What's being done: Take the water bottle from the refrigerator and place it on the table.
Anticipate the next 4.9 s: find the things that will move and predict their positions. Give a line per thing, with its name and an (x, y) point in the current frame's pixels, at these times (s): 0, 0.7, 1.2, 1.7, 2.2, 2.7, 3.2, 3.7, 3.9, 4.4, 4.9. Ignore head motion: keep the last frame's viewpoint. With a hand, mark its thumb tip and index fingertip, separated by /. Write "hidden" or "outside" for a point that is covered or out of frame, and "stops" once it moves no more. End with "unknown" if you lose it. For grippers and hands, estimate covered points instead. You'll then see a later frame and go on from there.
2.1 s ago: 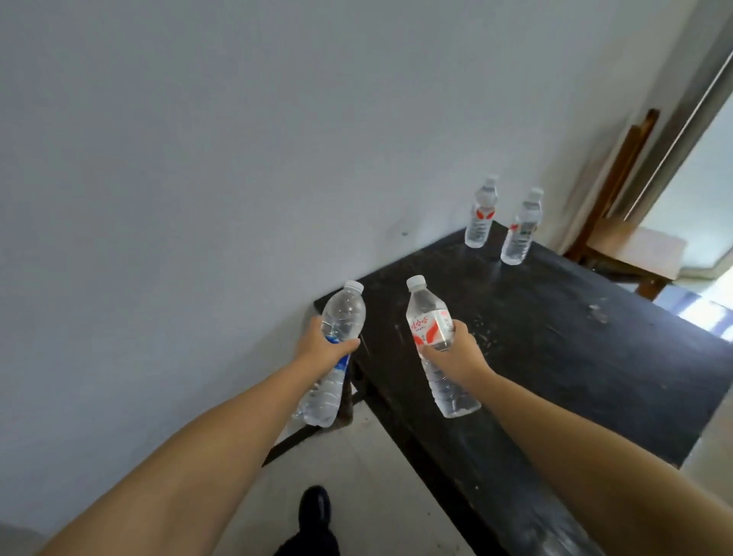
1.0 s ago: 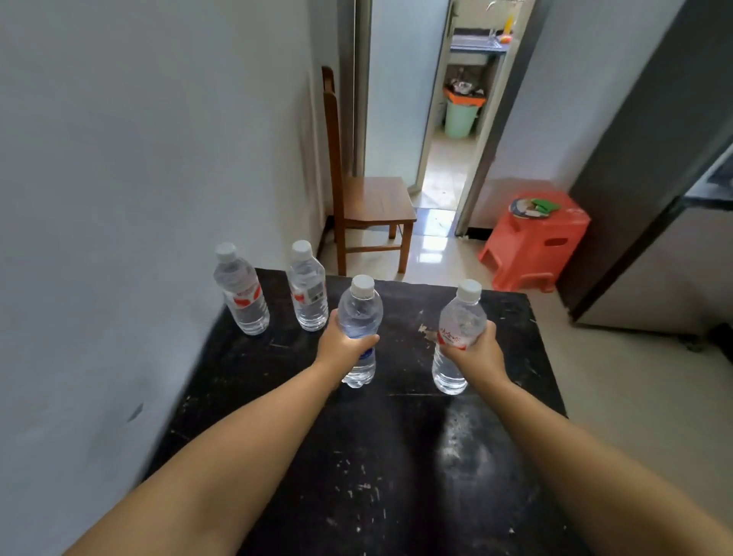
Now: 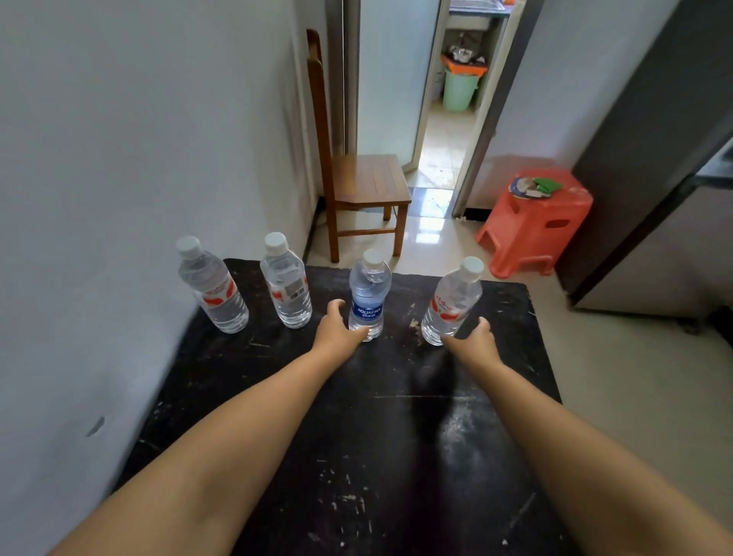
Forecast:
left hand: (369, 327)/(343, 300) (153, 531)/(146, 484) outside unknown
right hand: (439, 334)/(480, 319) (261, 487)/(272, 447) outside unknown

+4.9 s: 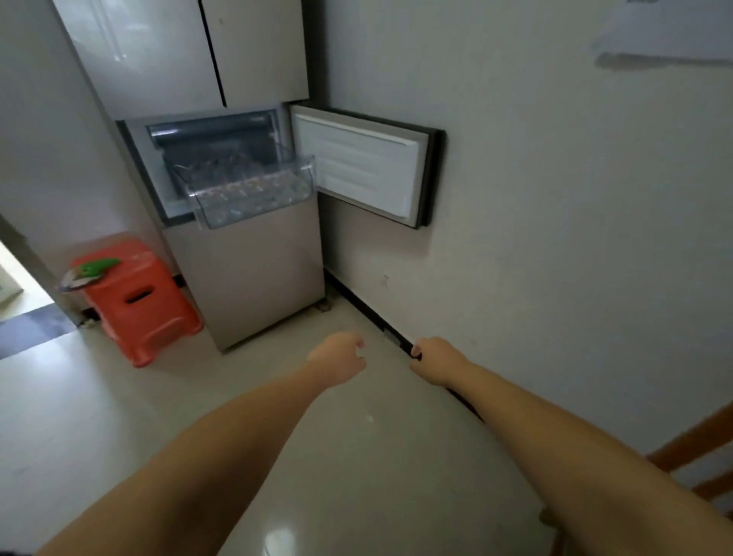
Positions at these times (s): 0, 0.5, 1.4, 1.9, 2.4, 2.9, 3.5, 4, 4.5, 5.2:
red-label water bottle: hidden hidden (225, 173) (225, 173) (224, 174) (233, 174) (244, 173) (244, 189) (256, 156) (295, 163)
red-label water bottle: hidden hidden (249, 159) (249, 159) (245, 161) (250, 163) (260, 164) (262, 171) (275, 145) (324, 157)
left hand: (363, 356)/(358, 342) (285, 253)/(283, 250) (270, 151)/(269, 153) (246, 159)/(241, 161) (249, 174)/(226, 167) (244, 167)/(233, 171) (260, 176)/(233, 164) (254, 171)/(241, 190) (250, 132)/(258, 148) (305, 149)/(295, 152)
right hand: (414, 361)/(418, 363) (328, 256)/(331, 261) (288, 148)/(288, 154) (266, 151)/(265, 155) (241, 162)/(242, 164) (247, 160)/(249, 167) (259, 170)/(261, 174) (249, 163)/(256, 171) (263, 129)/(264, 146) (313, 147)/(323, 149)

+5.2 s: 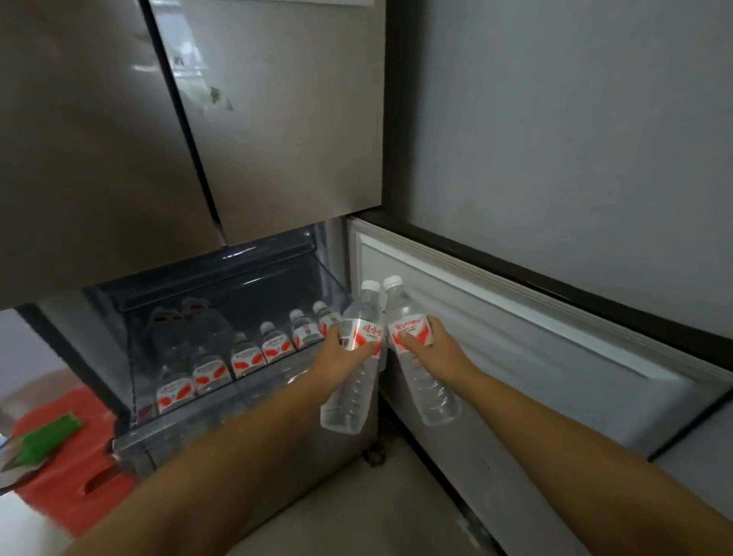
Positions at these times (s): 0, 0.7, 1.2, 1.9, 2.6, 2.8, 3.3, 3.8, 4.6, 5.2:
red-label water bottle: (356, 359) (475, 496) outside hidden hidden hidden hidden hidden hidden hidden
red-label water bottle: (418, 352) outside hidden hidden hidden hidden hidden hidden hidden hidden
left hand: (379, 339)/(356, 328) (519, 511)/(503, 471) outside unknown
right hand: (396, 331)/(412, 319) (583, 547)/(623, 544) unknown

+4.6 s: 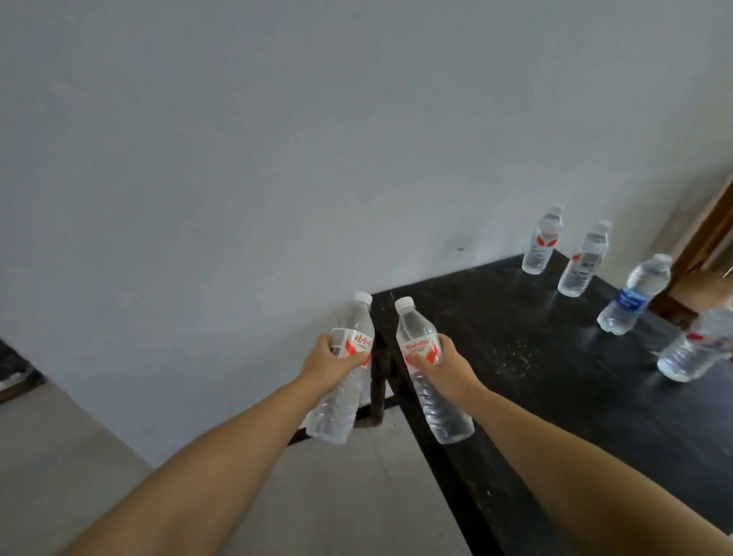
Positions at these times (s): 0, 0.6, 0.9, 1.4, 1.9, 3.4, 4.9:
red-label water bottle: (344, 369) (462, 285) (498, 254) (506, 247) (505, 250) hidden hidden
red-label water bottle: (429, 370) (524, 306) (547, 275) (543, 270) (544, 275) hidden hidden
left hand: (371, 352)/(344, 340) (482, 281)/(465, 272) (509, 259)/(504, 250) (511, 254)/(511, 242) (504, 258)/(500, 239) (211, 346)/(202, 337) unknown
right hand: (408, 350)/(429, 335) (510, 286)/(535, 291) (534, 268)/(560, 274) (530, 264)/(558, 268) (524, 274)/(565, 282) (269, 316)/(272, 313) unknown

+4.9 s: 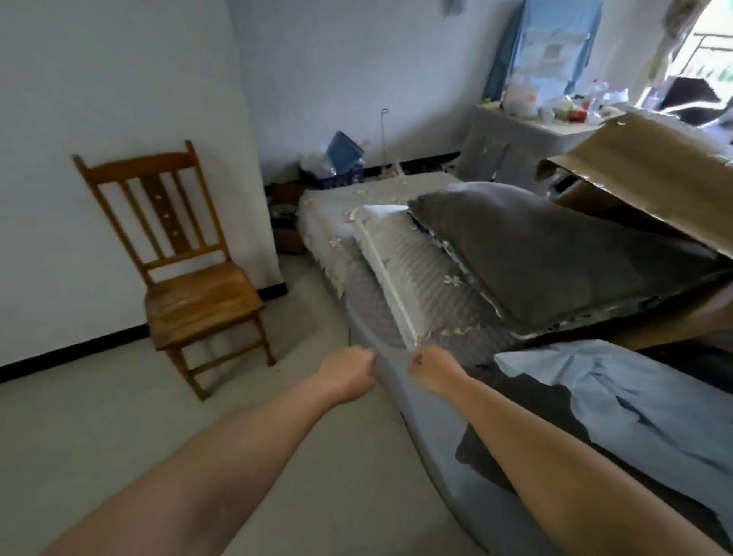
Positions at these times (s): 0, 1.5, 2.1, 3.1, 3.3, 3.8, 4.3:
left hand: (368, 375)/(368, 362) outside outside outside outside outside outside
right hand: (414, 364)/(412, 366) outside outside outside outside outside outside

